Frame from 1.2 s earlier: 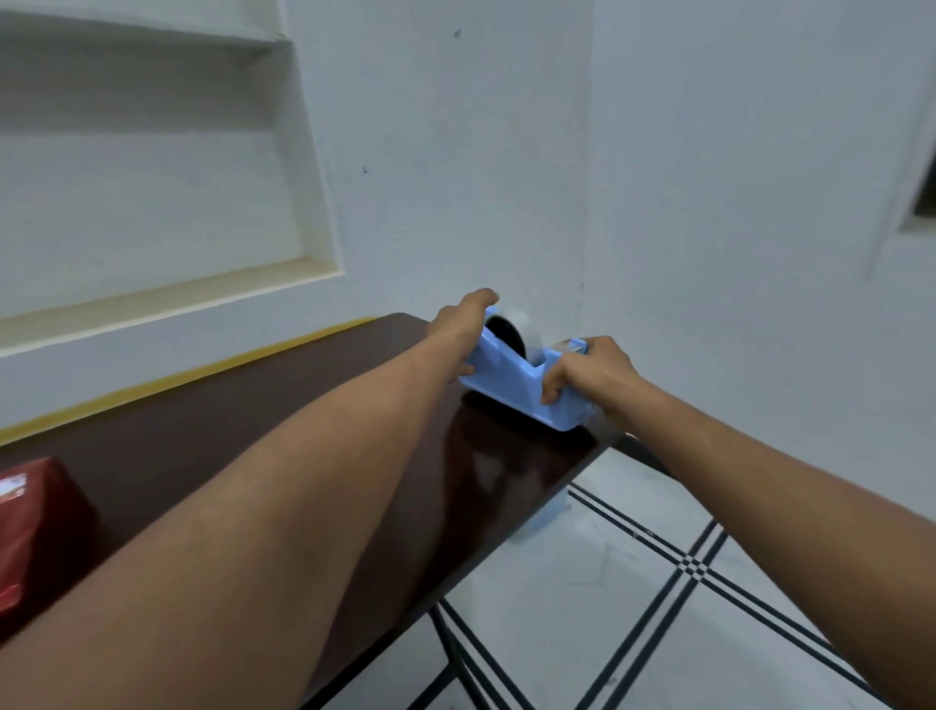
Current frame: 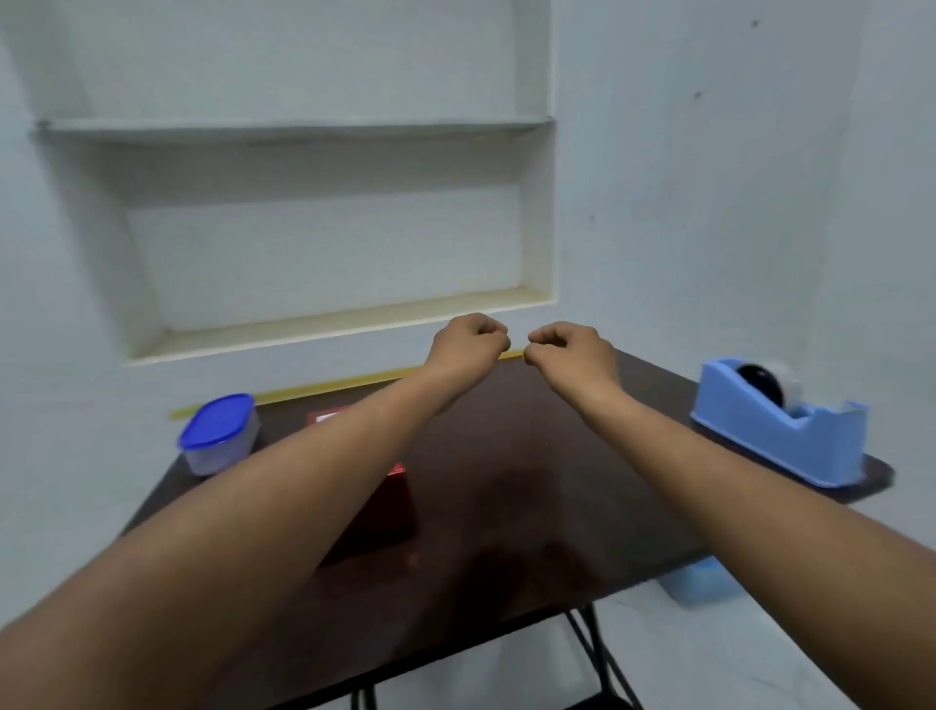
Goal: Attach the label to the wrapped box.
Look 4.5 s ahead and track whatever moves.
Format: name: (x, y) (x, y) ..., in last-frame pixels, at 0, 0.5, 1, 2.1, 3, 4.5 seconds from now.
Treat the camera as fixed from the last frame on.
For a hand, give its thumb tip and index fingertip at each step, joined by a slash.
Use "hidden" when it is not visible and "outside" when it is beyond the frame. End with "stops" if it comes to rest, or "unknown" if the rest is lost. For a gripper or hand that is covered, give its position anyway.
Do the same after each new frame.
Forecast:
red wrapped box: (373, 498) (352, 466) (412, 415) (422, 406) stops
small white backing paper: hidden hidden (245, 509) (251, 512) (482, 297) (874, 212)
left hand: (503, 338)/(508, 333) (331, 454)/(333, 442) (387, 410)/(399, 392) (233, 530)/(246, 516) (471, 295)/(479, 287) (859, 210)/(883, 189)
right hand: (531, 351)/(526, 340) (346, 454)/(362, 455) (432, 397)/(420, 391) (355, 471)/(339, 462) (489, 303)/(481, 293) (887, 197)/(874, 209)

